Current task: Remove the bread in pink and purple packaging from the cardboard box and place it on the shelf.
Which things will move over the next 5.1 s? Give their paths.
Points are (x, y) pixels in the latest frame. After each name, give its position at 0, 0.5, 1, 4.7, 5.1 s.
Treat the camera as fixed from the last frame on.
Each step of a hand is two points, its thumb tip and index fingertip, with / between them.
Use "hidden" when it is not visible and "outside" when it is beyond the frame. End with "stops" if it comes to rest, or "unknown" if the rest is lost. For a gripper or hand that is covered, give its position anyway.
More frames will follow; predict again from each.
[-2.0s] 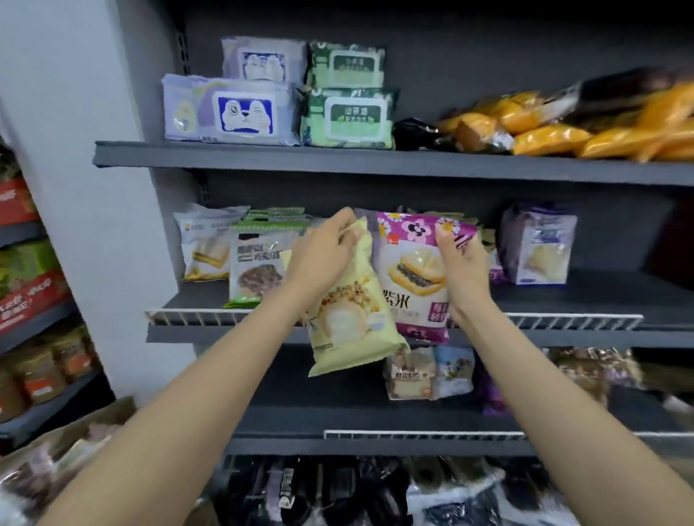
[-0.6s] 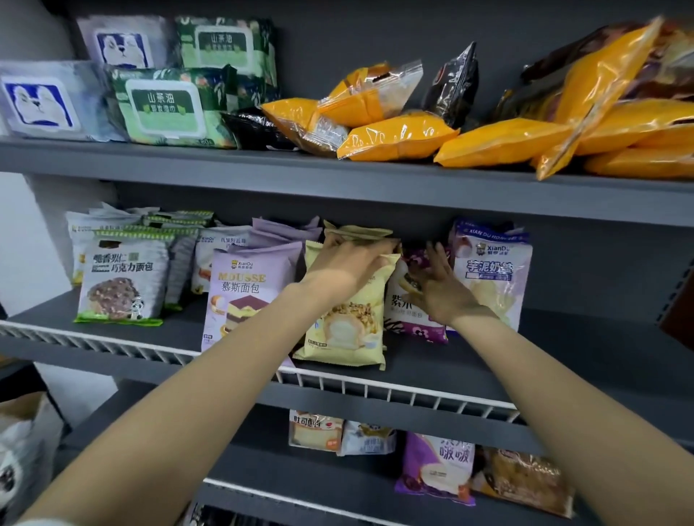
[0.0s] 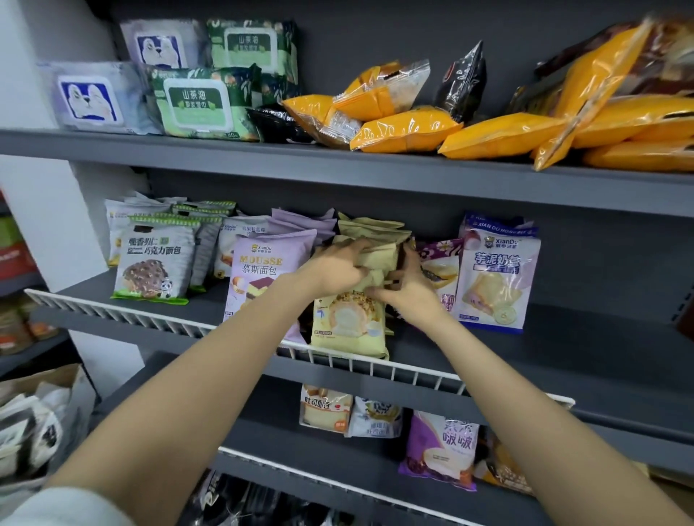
left hand: (363, 266)/(371, 243) (337, 275)/(352, 252) outside unknown
right hand: (364, 291)/(394, 250) (371, 291)/(378, 247) (5, 368)/(8, 365) unknown

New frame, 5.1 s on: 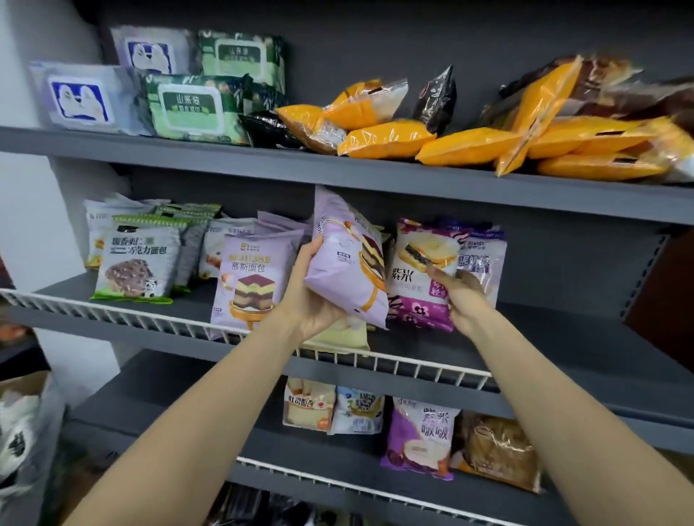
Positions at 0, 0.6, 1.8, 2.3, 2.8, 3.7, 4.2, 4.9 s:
lavender mousse bread pack: hidden (405, 261) (492, 303) hidden hidden hidden hidden hidden
magenta and white purple-rice bread pack: (425, 275) (410, 319) (425, 295) hidden hidden hidden hidden hidden
right hand: (422, 263)/(442, 266) (419, 241)/(409, 250) (443, 304)/(447, 268) outside outside outside outside outside

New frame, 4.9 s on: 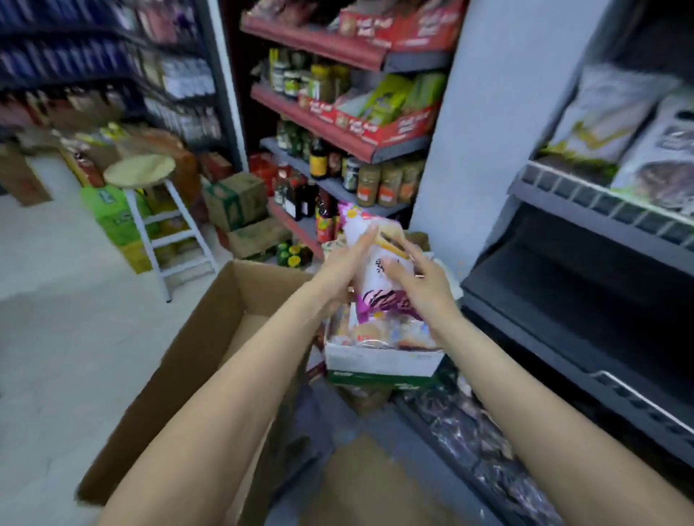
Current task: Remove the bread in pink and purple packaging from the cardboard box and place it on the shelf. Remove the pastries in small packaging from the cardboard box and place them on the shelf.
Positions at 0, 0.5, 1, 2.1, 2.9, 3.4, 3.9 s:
magenta and white purple-rice bread pack: (380, 264) outside outside outside hidden hidden hidden
pair of small chocolate pastry packets: hidden hidden hidden hidden (414, 276) (417, 269) (476, 244)
small chocolate pastry packet: hidden hidden hidden hidden (443, 278) (448, 271) (514, 256)
left hand: (382, 223)/(378, 249) outside outside outside (418, 314)/(420, 289) (411, 252)/(413, 250) (469, 210)/(462, 215)
right hand: (384, 257)/(384, 232) outside unknown

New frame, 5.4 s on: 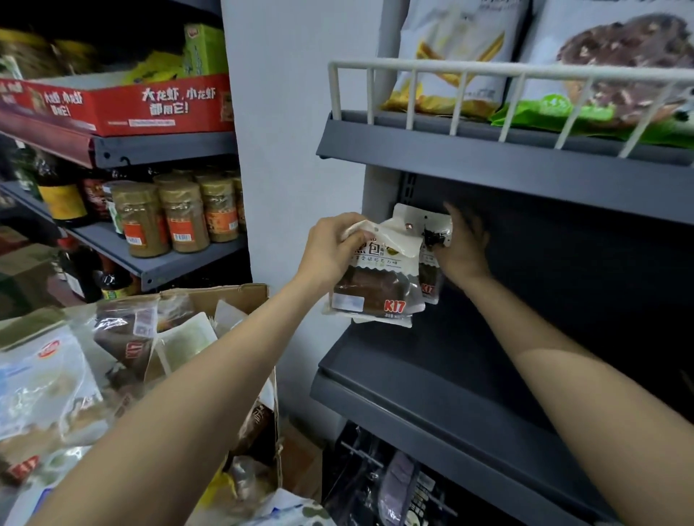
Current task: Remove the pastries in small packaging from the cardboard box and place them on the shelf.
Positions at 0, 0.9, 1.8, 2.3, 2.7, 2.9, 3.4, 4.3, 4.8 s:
pair of small chocolate pastry packets: (377, 277) (351, 271) (397, 293) stops
small chocolate pastry packet: (425, 249) (418, 260) (423, 224) stops
small blue and white milk pastry packet: (43, 396) (43, 396) (43, 396) (43, 396) (43, 396) (43, 396) (41, 398) (499, 348) (497, 309)
small chocolate pastry packet: (125, 336) (125, 336) (125, 336) (125, 336) (128, 342) (129, 344) (134, 352) (564, 309) (516, 251)
left hand: (368, 231)/(376, 232) (337, 222)/(343, 235) (378, 248)/(372, 249) (333, 291)/(327, 272) (122, 355)/(117, 300) (12, 377)/outside outside (461, 278)/(473, 271) (478, 254)/(483, 256)
right hand: (438, 244)/(440, 205) (437, 266)/(438, 256) (398, 308)/(428, 270) (390, 302)/(413, 244) (214, 370)/(216, 329) (100, 380)/(120, 314) (134, 334)/(153, 321) (565, 323)/(556, 314) (525, 290)/(514, 284)

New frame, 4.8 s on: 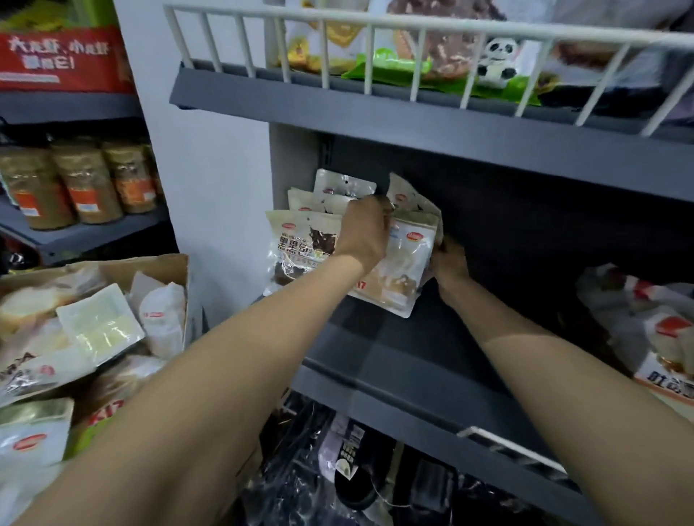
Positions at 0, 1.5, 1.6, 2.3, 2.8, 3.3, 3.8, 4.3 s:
small blue and white milk pastry packet: (396, 264) (387, 248) (387, 248) (387, 248) hidden hidden hidden hidden
small chocolate pastry packet: (418, 212) hidden hidden (324, 170) hidden hidden hidden hidden
small blue and white milk pastry packet: (30, 450) (30, 450) (64, 465) (128, 368) (309, 301) (399, 301) (503, 290) (462, 268)
small blue and white milk pastry packet: (151, 479) (151, 479) (108, 483) (213, 336) (389, 278) (377, 273) (365, 269) (367, 277)
left hand: (375, 212)/(383, 215) (44, 389)/(59, 366) outside outside (245, 241)/(251, 256) (364, 260)/(372, 265) (453, 280)/(443, 219) (445, 269)/(443, 218)
right hand: (424, 247)/(418, 242) (30, 422)/(72, 375) outside/(32, 418) (180, 281)/(199, 279) (393, 230)/(384, 233) (460, 247)/(425, 261) (541, 274)/(534, 294) (479, 271)/(519, 226)

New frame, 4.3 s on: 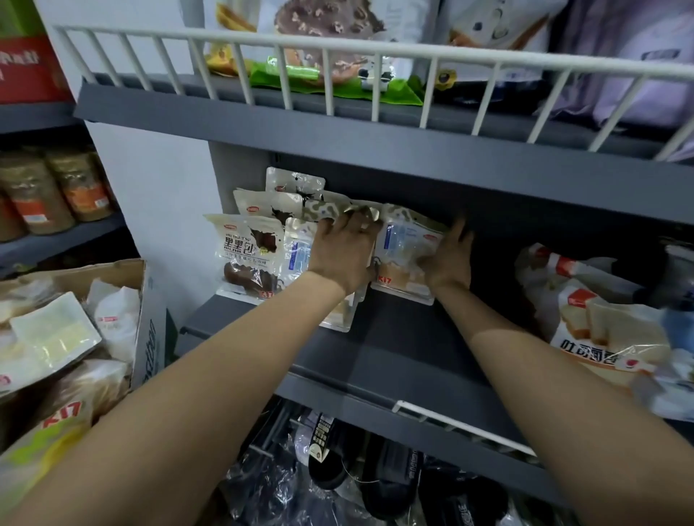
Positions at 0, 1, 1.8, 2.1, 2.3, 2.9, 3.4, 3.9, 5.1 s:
small blue and white milk pastry packet: (409, 256) (405, 232) stops
small blue and white milk pastry packet: (317, 271) (320, 252) stops
small chocolate pastry packet: hidden (19, 375) (60, 362) (76, 325) (103, 322) (265, 295) (441, 272) (411, 267) (417, 245)
small chocolate pastry packet: (46, 336) (46, 336) (46, 336) (51, 329) (53, 323) (129, 310) (327, 292) (358, 320) (408, 315)
left hand: (384, 258)/(380, 209) outside outside/(7, 336) (31, 350)/(28, 355) (25, 344)/(41, 342) (59, 322)/(81, 313) (266, 323)/(275, 311) (302, 346)/(318, 337) (362, 319)/(350, 307)
right hand: (421, 258)/(456, 213) (17, 364)/(26, 344) (84, 325)/(109, 318) (102, 297)/(109, 300) (122, 295)/(132, 298) (307, 271)/(302, 263) (478, 258)/(479, 251) (425, 269)/(465, 248) (421, 303)/(400, 257)

